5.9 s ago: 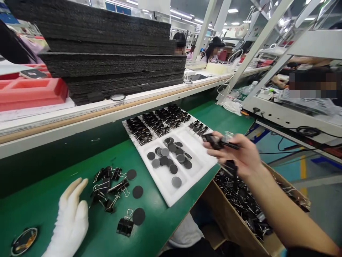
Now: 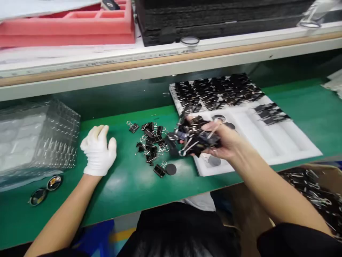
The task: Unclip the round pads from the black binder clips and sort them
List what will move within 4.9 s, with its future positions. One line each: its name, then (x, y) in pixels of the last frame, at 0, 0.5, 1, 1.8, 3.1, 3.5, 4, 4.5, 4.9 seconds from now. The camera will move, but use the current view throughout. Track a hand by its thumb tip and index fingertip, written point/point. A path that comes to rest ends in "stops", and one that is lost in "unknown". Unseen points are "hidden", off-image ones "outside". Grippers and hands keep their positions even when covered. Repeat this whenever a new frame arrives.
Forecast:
handful of black binder clips: (195, 136) (155, 147) (156, 146) (157, 155) stops
round black and copper part: hidden (103, 148) (103, 148) (103, 148) (139, 128) (138, 125) (142, 125) stops
round gray pad: hidden hidden hidden hidden hidden (221, 124) (189, 113) (142, 124) (141, 126)
black binder clip: hidden hidden (139, 188) (138, 197) (128, 157) stops
left hand: (116, 139)/(110, 127) (133, 139)/(131, 120) (136, 127)/(143, 124) (150, 209)/(145, 168) (144, 131)/(145, 125) (144, 126)/(142, 121) (145, 130)/(140, 115) stops
right hand: (200, 130)/(190, 124) (155, 152)/(150, 135) (165, 162)/(156, 137) (161, 123)/(161, 126) (199, 107)/(193, 110) (218, 129)/(213, 119) (187, 105)/(180, 106) (143, 126)/(143, 119) (151, 131)/(157, 127)

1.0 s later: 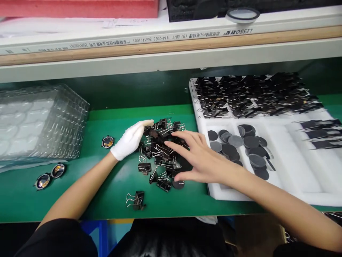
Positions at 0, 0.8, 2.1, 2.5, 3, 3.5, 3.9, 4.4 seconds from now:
handful of black binder clips: (163, 151) (163, 162) stops
round black and copper part: (107, 142) (107, 142) (147, 126) (147, 122) (151, 123) (149, 124) (150, 125) (142, 123)
round gray pad: hidden hidden hidden (250, 138) (212, 120) (152, 123) (150, 124) (143, 123)
black binder clip: hidden hidden hidden hidden hidden hidden (161, 132) (155, 124)
black binder clip: (137, 201) (136, 206) (131, 158) stops
left hand: (144, 127)/(153, 124) (147, 223)/(147, 176) (152, 130)/(154, 123) (153, 125)/(152, 118) (153, 129)/(150, 111) (151, 128)/(149, 111) (152, 129)/(149, 109) (143, 127)/(142, 106)
right hand: (172, 174)/(166, 142) (173, 125)/(173, 128) (227, 114)/(217, 116) (245, 145)/(239, 130) (212, 110)/(201, 109) (152, 125)/(153, 117) (160, 132)/(168, 129) (153, 117)/(154, 109)

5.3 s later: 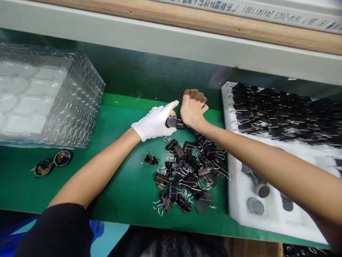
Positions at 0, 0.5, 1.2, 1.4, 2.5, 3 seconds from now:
round black and copper part: (171, 123) (170, 125) (166, 119) (168, 120) (178, 123) (178, 121)
round gray pad: (172, 122) (170, 125) (166, 118) (168, 120) (178, 122) (178, 120)
black binder clip: (180, 124) (173, 116) (158, 120) (161, 120) (172, 123) (171, 120)
left hand: (172, 127)/(177, 102) (175, 131)/(174, 100) (167, 125)/(168, 110) (169, 125)/(166, 113) (181, 130)/(175, 118) (175, 124)/(175, 113)
right hand: (187, 92)/(186, 94) (190, 94)/(192, 104) (184, 97)/(190, 101) (181, 87)/(182, 93) (188, 90)/(185, 95) (199, 77)/(183, 95)

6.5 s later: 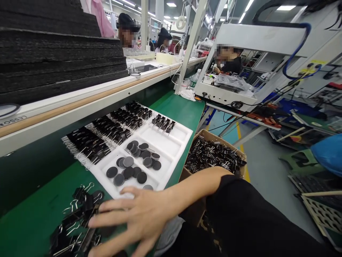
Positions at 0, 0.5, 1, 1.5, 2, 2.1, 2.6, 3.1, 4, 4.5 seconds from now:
right hand: outside/(93, 254) outside outside outside outside outside outside outside outside outside

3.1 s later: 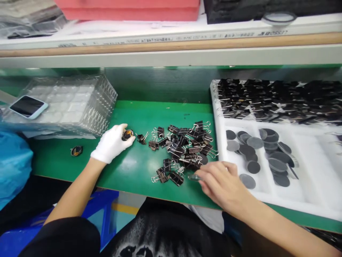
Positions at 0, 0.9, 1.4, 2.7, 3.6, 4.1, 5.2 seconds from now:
round black and copper part: (127, 135) (147, 120) (148, 118) (155, 116) (155, 117) (160, 117) (168, 114)
round gray pad: (194, 177) (151, 120) (150, 118) (158, 117) (157, 118) (162, 119) (165, 114)
black binder clip: hidden hidden (164, 116) (163, 117) (150, 116) (155, 118) (161, 114)
black binder clip: hidden hidden hidden hidden (166, 117) (168, 119) (173, 114)
left hand: (132, 137)/(126, 125) (152, 124)/(152, 113) (149, 122)/(150, 109) (159, 121)/(160, 107) (154, 121)/(153, 114) (157, 122)/(157, 114) (157, 103)/(160, 113)
right hand: (203, 175)/(199, 173) (151, 116)/(154, 112) (164, 113)/(164, 114) (162, 90)/(166, 96) (165, 93)/(165, 95) (169, 95)/(171, 97) (169, 118)/(169, 111)

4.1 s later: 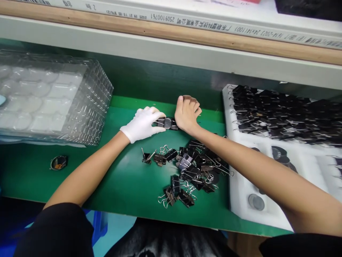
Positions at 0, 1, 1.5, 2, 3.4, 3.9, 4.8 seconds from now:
round black and copper part: (167, 124) (182, 126) outside outside hidden hidden hidden
round black and copper part: (59, 163) hidden hidden hidden (88, 169) (151, 124) (174, 124)
round gray pad: (167, 123) (182, 125) outside outside hidden hidden hidden
round gray pad: hidden hidden hidden hidden hidden (258, 167) (176, 124)
black binder clip: (161, 123) (175, 126) outside outside hidden hidden hidden
black binder clip: (175, 124) (187, 125) outside outside hidden hidden hidden
left hand: (163, 128)/(163, 118) (176, 115)/(170, 120) (162, 109)/(163, 107) (163, 109)/(163, 108) (97, 167)/(91, 154) (156, 128)/(148, 109) (175, 130)/(176, 114)
right hand: (181, 98)/(181, 98) (188, 133)/(185, 122) outside outside unknown

